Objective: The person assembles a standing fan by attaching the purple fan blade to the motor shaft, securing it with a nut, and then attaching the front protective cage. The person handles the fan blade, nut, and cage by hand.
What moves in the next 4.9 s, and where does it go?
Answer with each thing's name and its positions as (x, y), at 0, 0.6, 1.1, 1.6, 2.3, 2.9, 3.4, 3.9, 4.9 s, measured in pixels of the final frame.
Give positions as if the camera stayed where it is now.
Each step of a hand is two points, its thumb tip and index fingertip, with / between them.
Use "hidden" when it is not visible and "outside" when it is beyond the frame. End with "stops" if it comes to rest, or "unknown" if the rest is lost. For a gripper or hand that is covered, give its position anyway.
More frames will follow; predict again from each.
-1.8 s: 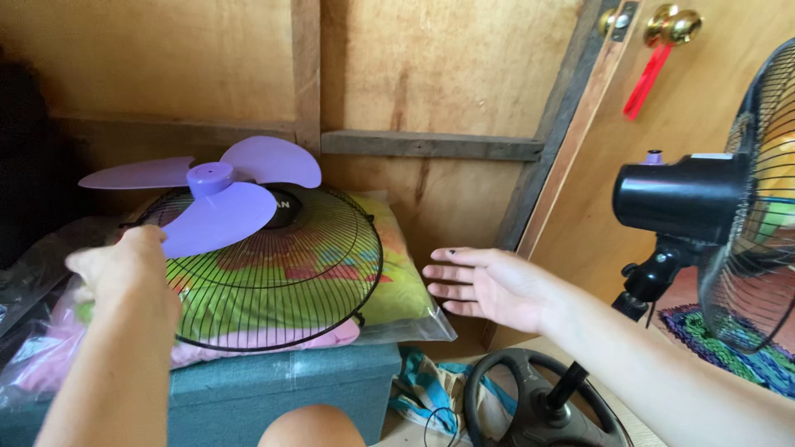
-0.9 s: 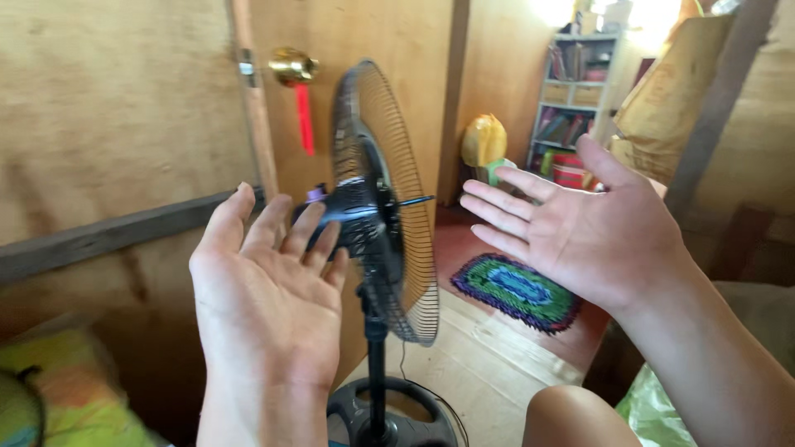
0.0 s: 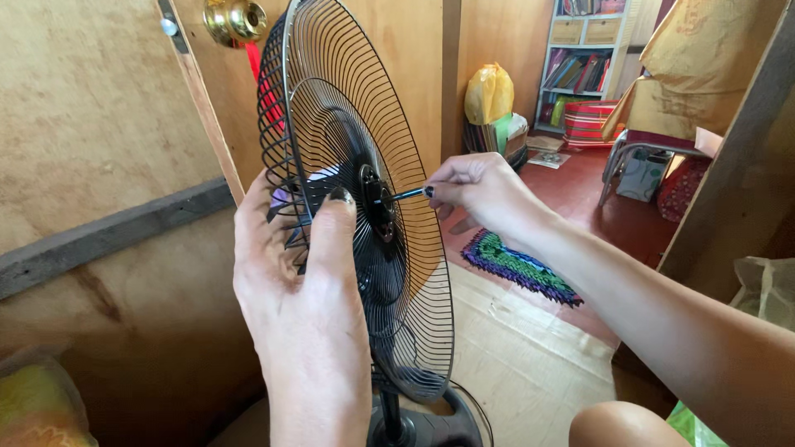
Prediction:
left hand: (337, 203)/(304, 167) (331, 199)/(304, 168) (323, 211)/(299, 174) (307, 212)/(309, 187) (95, 267)/outside unknown
right hand: (433, 187)/(428, 191) (436, 187)/(422, 178) (427, 182)/(427, 201) (424, 195)/(418, 190) (410, 109)/(420, 99) outside outside outside unknown

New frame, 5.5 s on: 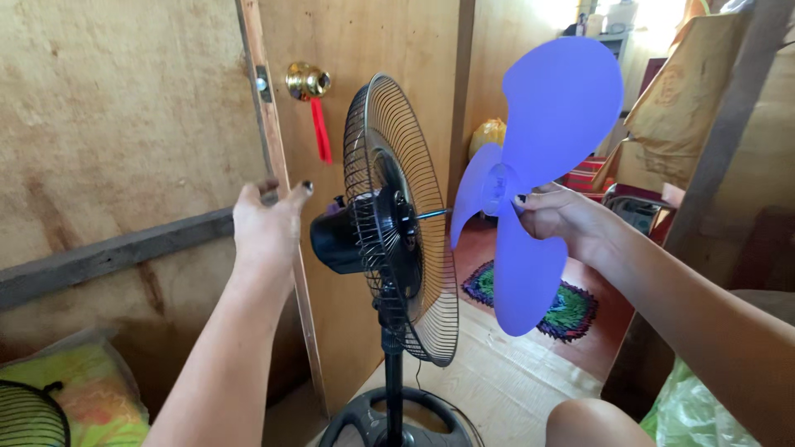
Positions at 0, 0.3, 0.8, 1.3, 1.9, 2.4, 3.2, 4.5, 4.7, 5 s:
purple three-blade fan propeller: (507, 189) (473, 203) (462, 208) (449, 209) (426, 218) (428, 226) stops
black plastic blade nut: hidden hidden hidden hidden hidden hidden hidden (77, 263) (212, 183) (434, 157)
left hand: (307, 184)/(279, 182) (308, 211)/(285, 217) (325, 211)/(322, 214) (321, 216)/(318, 211) (329, 218)/(319, 218) (270, 202)/(264, 204) outside (41, 260)/(65, 265) (192, 169)/(203, 184) (412, 121)/(411, 136)
right hand: (520, 200)/(504, 176) (486, 212)/(477, 189) (473, 218)/(465, 190) (458, 222)/(456, 177) (434, 232)/(431, 188) (428, 115)/(433, 69) (40, 371)/(63, 303) (76, 302)/(100, 242) (224, 167)/(214, 142) (450, 171)/(446, 131)

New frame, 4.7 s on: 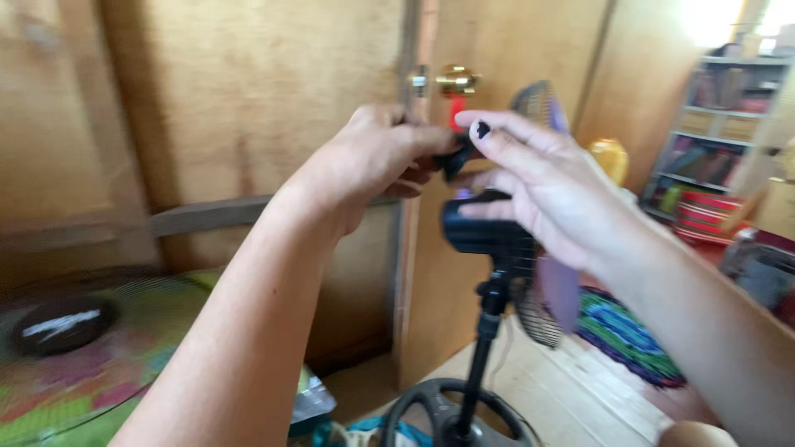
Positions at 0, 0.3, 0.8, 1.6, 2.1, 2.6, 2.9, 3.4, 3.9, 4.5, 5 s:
black plastic blade nut: (455, 151) (622, 159) (595, 222) (575, 226) (568, 226) stops
left hand: (452, 138)/(441, 152) (622, 124)/(611, 138) (571, 183)/(536, 157) (563, 190)/(546, 161) (564, 190)/(545, 159) (566, 190)/(545, 158) (562, 190)/(544, 158) (562, 190)/(542, 158) (565, 196)/(532, 170) (535, 180)/(530, 137) (512, 229)/(483, 160)
right hand: (483, 139)/(455, 122) (635, 173)/(632, 139) (608, 223)/(599, 214) (589, 233)/(581, 216) (581, 218)/(572, 230) (589, 211)/(581, 226) (583, 223)/(582, 208) (585, 212)/(576, 226) (582, 216)/(570, 220) (579, 213)/(575, 221) (576, 221)/(568, 227)

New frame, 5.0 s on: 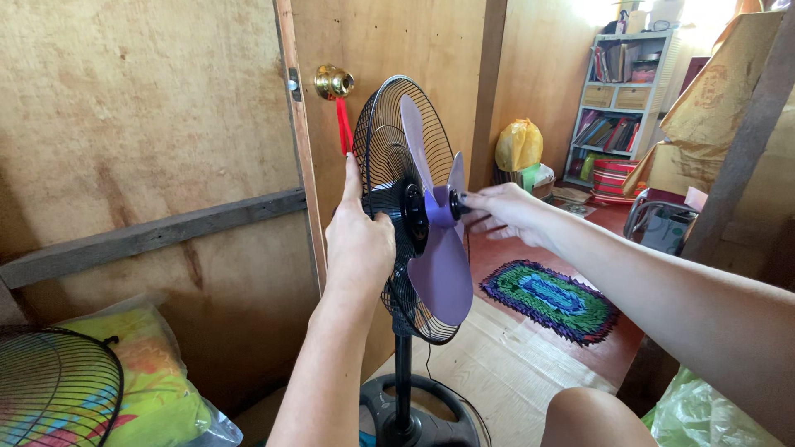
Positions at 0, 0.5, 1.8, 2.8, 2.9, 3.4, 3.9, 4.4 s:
left hand: (379, 221)/(341, 155) (383, 219)/(341, 156) (411, 179)/(371, 156) (418, 154)/(414, 157) (417, 155)/(413, 158) (417, 156)/(414, 159) (273, 161)/(258, 180) outside
right hand: (461, 200)/(461, 206) (461, 200)/(461, 197) (465, 193)/(462, 209) (466, 190)/(465, 206) (464, 191)/(466, 210) (465, 198)/(468, 213) (465, 98)/(459, 95) (234, 334)/(229, 326)

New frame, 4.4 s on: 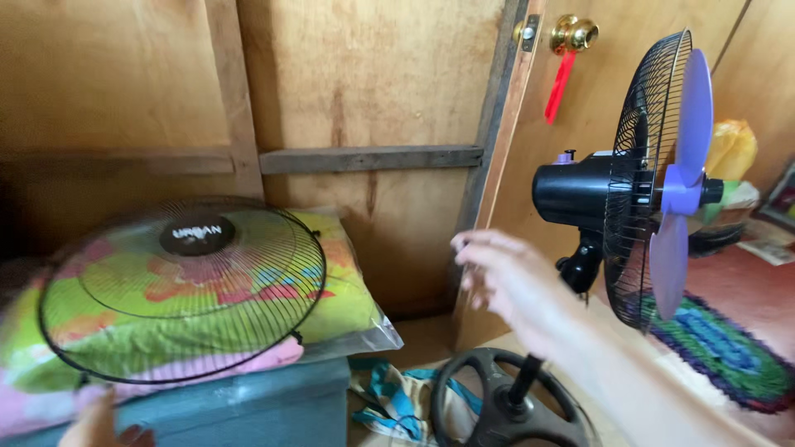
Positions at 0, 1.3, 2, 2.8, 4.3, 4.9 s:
black wire front fan cage with URBAN logo: (186, 279) (275, 89) (723, 182) (709, 189) (696, 197) (735, 200)
left hand: (130, 348)/(129, 364) (126, 284)/(192, 301) (595, 167)/(586, 169) (706, 188)/(663, 177) (690, 206)/(637, 203) (675, 153)/(663, 179)
right hand: (466, 251)/(455, 245) (546, 119)/(530, 118) outside (715, 155)/(705, 170) (749, 183)/(704, 206) outside/(775, 207)

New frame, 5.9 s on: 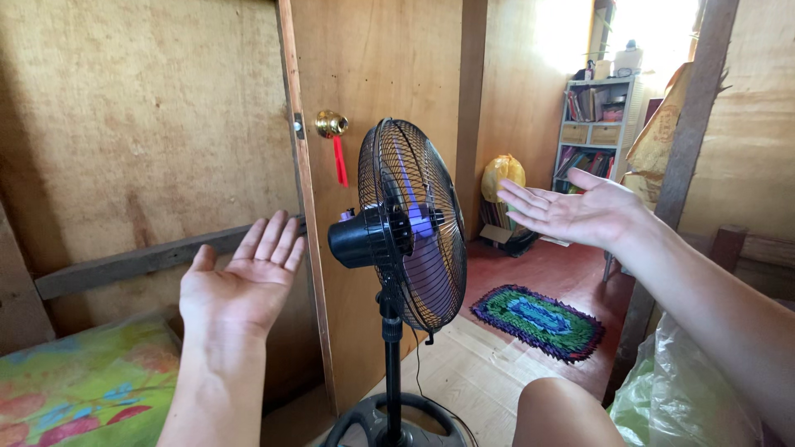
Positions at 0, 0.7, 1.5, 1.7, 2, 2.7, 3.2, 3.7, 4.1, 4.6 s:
left hand: (208, 247)/(267, 218) (211, 263)/(266, 239) (252, 227)/(294, 251) (260, 214)/(310, 247) (295, 244)/(342, 295) (309, 183)/(354, 261) (336, 199)/(372, 277) (340, 197)/(375, 250) (373, 244)/(365, 257) (381, 253)/(369, 247)
right hand: (567, 171)/(511, 189) (566, 187)/(515, 199) (539, 181)/(545, 218) (507, 197)/(523, 258) (514, 161)/(524, 231) (494, 192)/(499, 269) (500, 218)/(508, 294) (508, 165)/(469, 223) (492, 202)/(475, 219) (457, 202)/(448, 228)

